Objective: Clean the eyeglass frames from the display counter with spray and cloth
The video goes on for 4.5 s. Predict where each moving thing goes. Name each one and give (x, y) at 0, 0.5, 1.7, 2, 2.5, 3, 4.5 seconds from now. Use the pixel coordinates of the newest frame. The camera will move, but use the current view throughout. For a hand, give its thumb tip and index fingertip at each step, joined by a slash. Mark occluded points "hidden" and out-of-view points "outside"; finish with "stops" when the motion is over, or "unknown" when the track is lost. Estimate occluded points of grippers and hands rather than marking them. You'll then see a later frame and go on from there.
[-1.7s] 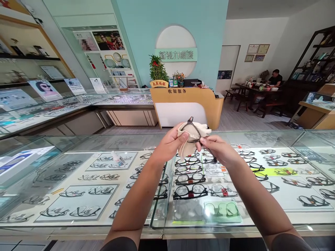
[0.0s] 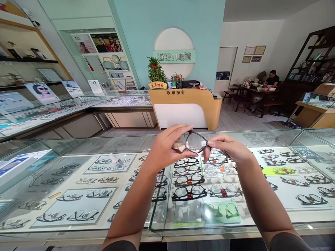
dark-framed eyeglasses: (202, 143) (195, 125) (196, 122) (194, 122) stops
beige cleaning cloth: (179, 146) (165, 139) (174, 140) (172, 140) stops
left hand: (197, 157)/(196, 128) (187, 137)/(171, 116) (186, 131)/(173, 117) stops
right hand: (205, 143)/(205, 159) (214, 138)/(217, 118) (209, 132)/(216, 116) (209, 132)/(214, 117) stops

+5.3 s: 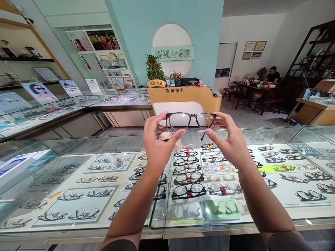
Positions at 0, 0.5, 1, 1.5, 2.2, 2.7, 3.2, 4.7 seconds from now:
right hand: (207, 131)/(212, 115) (207, 131)/(212, 115) (209, 130)/(217, 111) (209, 130)/(218, 110) (210, 130)/(219, 110) (210, 130)/(218, 111) (210, 130)/(218, 111) (219, 123)/(219, 110)

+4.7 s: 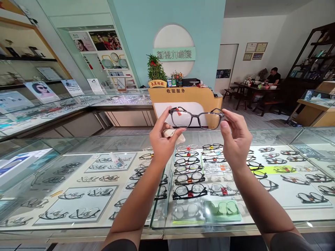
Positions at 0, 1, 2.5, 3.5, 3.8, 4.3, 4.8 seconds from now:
dark-framed eyeglasses: (196, 119) (202, 123) (197, 124) (200, 126) (200, 131) stops
beige cleaning cloth: (173, 135) (176, 141) (174, 140) (180, 139) (181, 141) (182, 143) (185, 147)
left hand: (186, 128)/(169, 108) (193, 136)/(176, 114) (194, 135)/(171, 116) (193, 132)/(178, 112) (196, 139)/(190, 118) (198, 143)/(193, 121) (201, 143)/(190, 116)
right hand: (222, 124)/(222, 111) (227, 115)/(223, 115) (224, 117)/(218, 114) (226, 124)/(220, 120) (211, 129)/(208, 127) (208, 136)/(208, 140) (207, 134)/(205, 139)

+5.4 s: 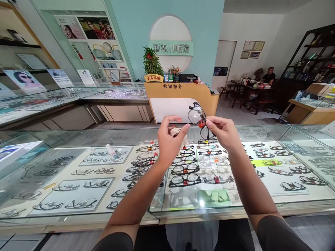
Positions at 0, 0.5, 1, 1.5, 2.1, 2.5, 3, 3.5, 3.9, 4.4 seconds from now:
dark-framed eyeglasses: (201, 121) (202, 131) (207, 143) (211, 166) (209, 168) stops
beige cleaning cloth: (178, 134) (198, 155) (202, 143) hidden hidden hidden hidden (186, 154) (181, 157) (185, 158)
clear-framed eyeglasses: hidden hidden hidden hidden hidden (217, 158) (218, 157) (195, 140) (186, 139) (190, 140)
left hand: (191, 126)/(184, 120) (211, 144)/(209, 144) (212, 146)/(209, 148) (216, 167)/(215, 167) (216, 163)/(215, 161) (213, 158)/(212, 157) (213, 157)/(213, 157) (196, 142)/(192, 142) (186, 143)/(185, 143) (190, 147)/(190, 146)
right hand: (205, 122)/(201, 125) (211, 146)/(206, 141) (241, 134)/(243, 142) (240, 134)/(242, 141) (238, 134)/(241, 142) (238, 134)/(239, 141) (242, 134)/(242, 141) (235, 136)/(235, 143) (193, 143)/(191, 144) (193, 147)/(193, 149)

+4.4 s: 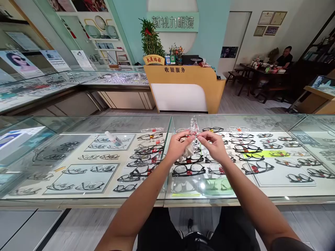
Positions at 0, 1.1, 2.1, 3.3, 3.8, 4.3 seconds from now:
beige cleaning cloth: (188, 148) (186, 146) (182, 146) (127, 174) (93, 176) (93, 176)
clear-framed eyeglasses: (194, 129) (202, 128) (197, 123) (208, 131) (210, 131) (216, 125)
left hand: (195, 136)/(194, 135) (196, 137)/(195, 137) (188, 130)/(187, 130) (126, 166)/(121, 151) (84, 156)/(80, 156) (122, 134)/(118, 134)
right hand: (198, 137)/(198, 139) (203, 137)/(207, 127) (196, 141)/(198, 130) (196, 147)/(193, 136) (196, 148)/(193, 138) (202, 140)/(199, 130)

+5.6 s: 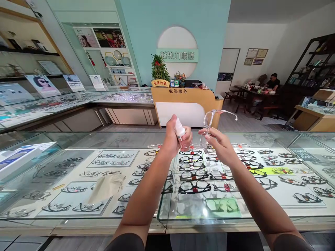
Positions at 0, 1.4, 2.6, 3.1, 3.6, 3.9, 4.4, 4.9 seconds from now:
beige cleaning cloth: (107, 188) (107, 188) (107, 188) (107, 188) (107, 188) (107, 188) (107, 188) (85, 222)
clear-framed eyeglasses: (210, 124) (202, 130) (212, 131) (210, 135) (208, 137) (208, 138) (205, 139) (206, 141)
small spray bottle: (180, 132) (190, 132) (134, 131) (119, 156) (123, 157) stops
left hand: (174, 111)/(182, 140) (192, 123)/(189, 140) (140, 129)/(140, 130) (125, 154)/(122, 153) (129, 156)/(126, 154) (121, 159)/(116, 156) (106, 195)/(92, 203) (81, 191)/(81, 190)
right hand: (205, 136)/(198, 135) (200, 138)/(192, 145) (216, 127)/(205, 129) (214, 131)/(203, 134) (211, 134)/(200, 137) (210, 134)/(200, 137) (209, 135)/(198, 140) (208, 138)/(199, 143)

